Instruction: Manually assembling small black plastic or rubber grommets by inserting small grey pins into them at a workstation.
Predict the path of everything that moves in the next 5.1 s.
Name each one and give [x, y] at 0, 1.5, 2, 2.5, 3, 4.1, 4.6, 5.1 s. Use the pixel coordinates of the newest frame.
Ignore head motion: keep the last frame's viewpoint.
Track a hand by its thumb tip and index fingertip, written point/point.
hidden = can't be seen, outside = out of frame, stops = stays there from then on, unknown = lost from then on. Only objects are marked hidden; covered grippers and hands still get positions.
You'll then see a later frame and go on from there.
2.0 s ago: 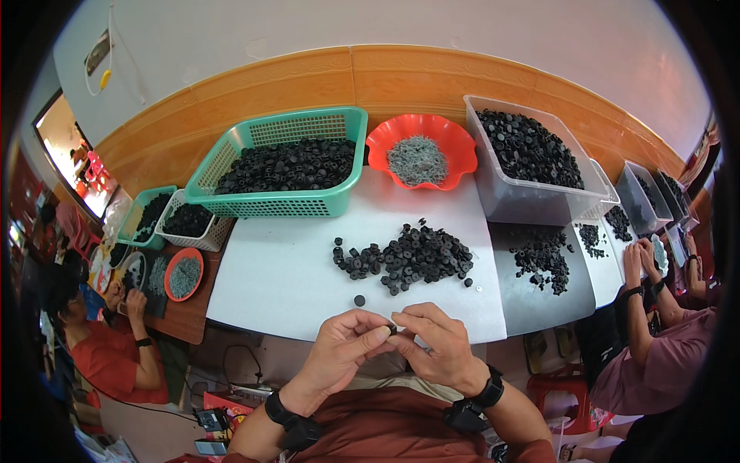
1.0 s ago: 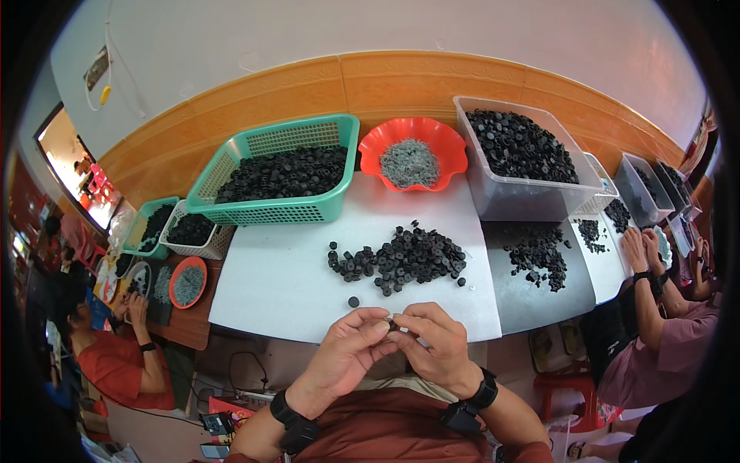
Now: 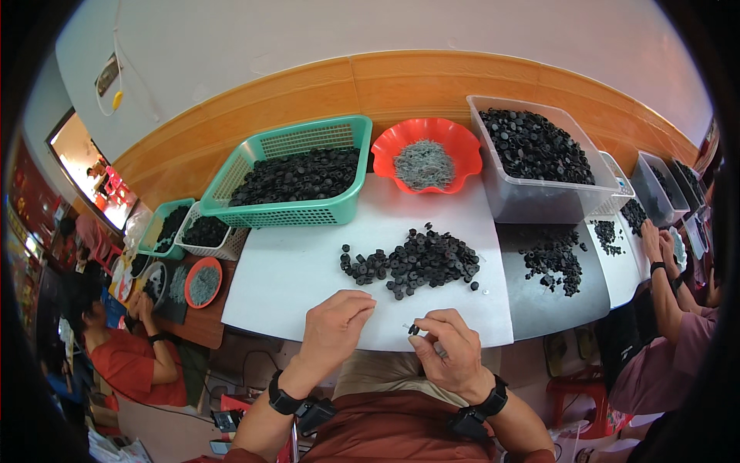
black grommet with grey pin: [414, 330] [405, 325] [407, 327] [408, 326] [411, 328] [419, 339] [397, 345] hidden
round black cap: hidden [399, 321] [404, 324] [406, 323] [410, 327] [411, 339] [390, 344] hidden
left hand: [369, 313]/[373, 302] [386, 323]/[396, 312] [391, 325]/[398, 317] [395, 326]/[402, 318] [400, 330]/[407, 320] outside [392, 346]/[388, 305] [282, 183]/[278, 171]
right hand: [413, 338]/[418, 323] [407, 333]/[408, 316] [410, 334]/[412, 319] [420, 331]/[414, 314] [413, 335]/[416, 324] [403, 351]/[412, 330] [399, 351]/[395, 329] [401, 353]/[396, 323]

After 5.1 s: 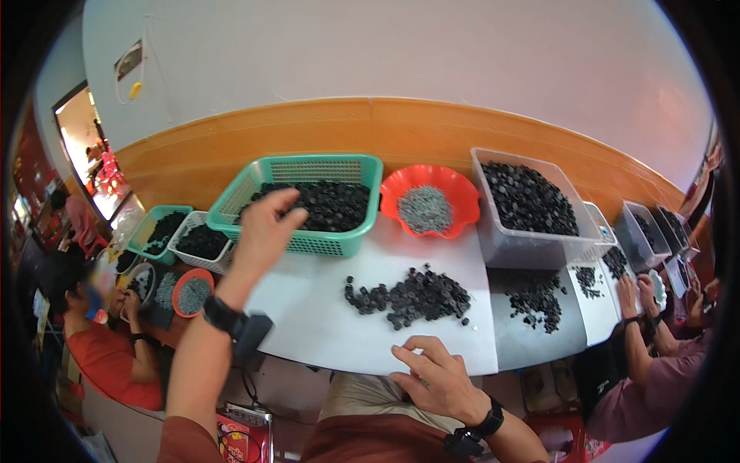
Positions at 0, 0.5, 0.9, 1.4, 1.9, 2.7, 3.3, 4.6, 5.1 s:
small black grommet: [465, 322] [465, 322] [462, 324] [429, 352] [433, 355] [433, 350] [433, 356] [443, 366] [442, 354]
left hand: [297, 211]/[293, 199] [380, 336]/[379, 323] [398, 355]/[400, 342] [423, 359]/[427, 351] [430, 366]/[434, 352] [431, 363]/[421, 341] [431, 370]/[422, 343] [438, 378]/[431, 357] [424, 355]/[430, 348]
right hand: [396, 377]/[396, 349] [469, 331]/[472, 318] [464, 333]/[464, 324] [435, 366]/[432, 351] [475, 301]/[474, 290] [440, 353]/[439, 344] [447, 366]/[439, 357] [444, 382]/[432, 359] [430, 367]/[434, 347]

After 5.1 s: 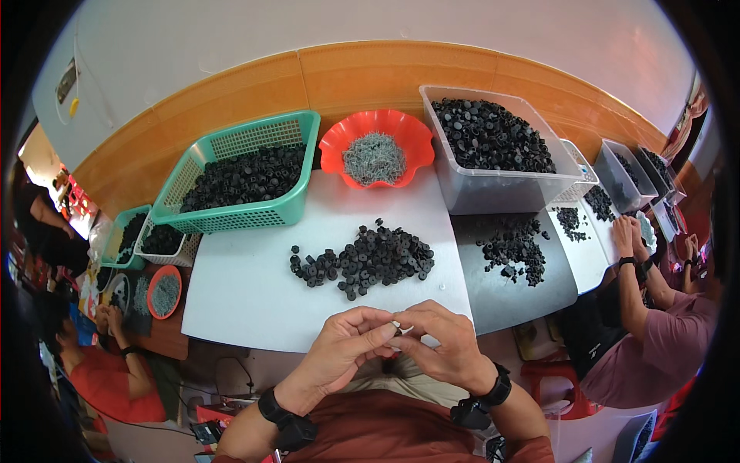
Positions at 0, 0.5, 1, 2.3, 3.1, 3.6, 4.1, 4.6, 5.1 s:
small black grommet: [398, 330] [393, 325] [397, 325] [409, 324] [409, 321] [400, 323] [384, 326] [374, 325] [371, 327]
small grey pin: [400, 331] [395, 329] [391, 327] [402, 323] [402, 322] [393, 323] [377, 326] [368, 326] hidden
round black cap: hidden hidden hidden [308, 277] [313, 295] [334, 306] [346, 315] [356, 321] [363, 324]
left hand: [385, 327]/[392, 317] [378, 321]/[388, 315] [376, 327]/[374, 318] [309, 282]/[305, 272] [317, 305]/[315, 289] [335, 318]/[336, 301] [334, 318]/[343, 302] [341, 323]/[349, 306] [350, 328]/[360, 311]
right hand: [394, 341]/[394, 318] [393, 334]/[392, 320] [398, 331]/[399, 316] [408, 329]/[411, 315] [408, 328]/[412, 317] [398, 330]/[400, 317] [383, 332]/[385, 318] [374, 332]/[376, 318] [372, 333]/[374, 319]

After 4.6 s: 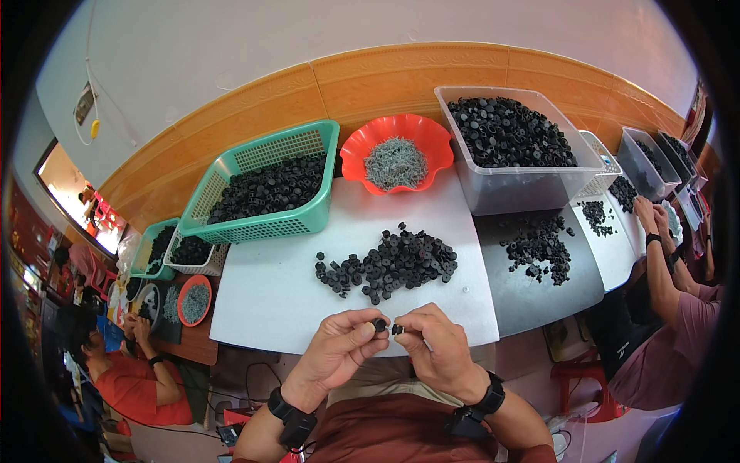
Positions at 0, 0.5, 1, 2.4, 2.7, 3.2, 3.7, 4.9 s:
small black grommet: [397, 329] [394, 331] [395, 331] [401, 336] [404, 338] [410, 340] [408, 343] hidden
round black cap: [379, 325] [386, 328] [389, 327] [398, 334] [401, 335] [407, 339] [405, 341] hidden
left hand: [365, 327]/[373, 310] [373, 332]/[383, 315] [377, 332]/[384, 319] [390, 339]/[399, 325] [394, 342]/[403, 330] [401, 345]/[409, 332] [399, 347]/[407, 335] [395, 368]/[391, 351]
right hand: [396, 336]/[398, 322] [395, 336]/[397, 322] [395, 337]/[396, 321] [411, 340]/[404, 325] [410, 342]/[408, 329] [413, 344]/[414, 333] [407, 346]/[414, 339] [401, 374]/[394, 358]

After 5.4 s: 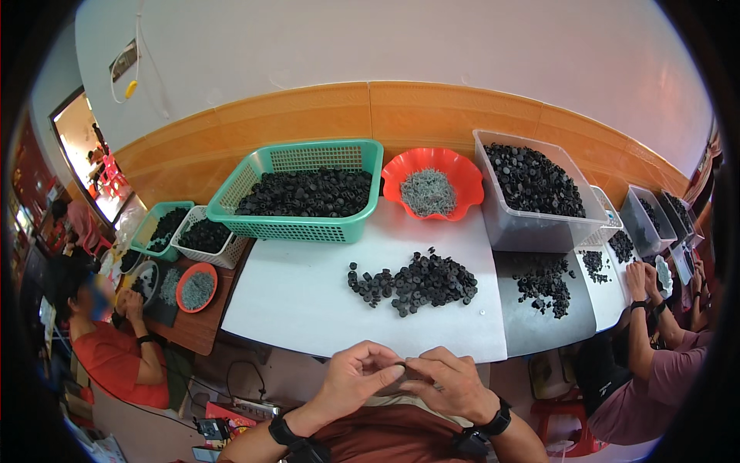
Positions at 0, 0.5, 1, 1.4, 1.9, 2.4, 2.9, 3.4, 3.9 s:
small black grommet: [402, 365] [330, 281] hidden hidden hidden hidden hidden hidden hidden
round black cap: [400, 363] [328, 282] hidden hidden hidden hidden hidden hidden hidden
left hand: [399, 370]/[396, 356] [333, 291]/[330, 280] [301, 200]/[299, 190] [351, 277]/[351, 268] [352, 294]/[355, 281] [352, 291]/[355, 280] [349, 296]/[349, 283] [358, 301]/[359, 284] [356, 299]/[358, 290]
right hand: [405, 382]/[409, 365] [425, 380]/[428, 369] [434, 375]/[436, 366] [449, 367]/[450, 360] [439, 373]/[441, 365] [441, 377]/[441, 369] [446, 378]/[446, 372] [438, 376]/[437, 369] [450, 358]/[450, 349]

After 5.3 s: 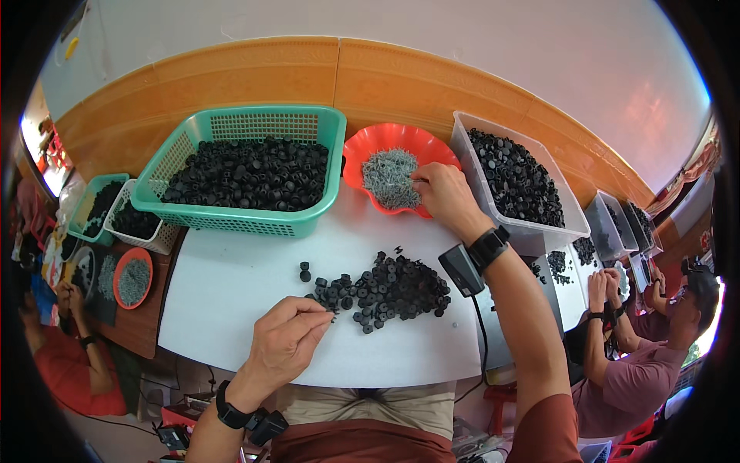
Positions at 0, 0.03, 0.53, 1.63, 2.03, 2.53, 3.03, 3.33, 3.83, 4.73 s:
small black grommet: [332, 317] [332, 317] hidden [332, 310] [331, 310] [330, 310] [329, 315] [328, 315] [368, 340] [381, 354]
pinch of grey pins: [413, 181] [412, 181] [444, 250] [443, 263] stops
small grey pin: hidden hidden hidden hidden hidden hidden hidden [458, 267] [387, 342] [386, 353]
right hand: [419, 185]/[415, 179] [419, 185]/[416, 179] [451, 256]/[447, 251] [458, 265]/[450, 260] [463, 266]/[455, 266] [461, 265]/[454, 257] [460, 263]/[455, 260] [470, 268]/[467, 266] [398, 341]/[395, 336] [392, 358]/[391, 347]

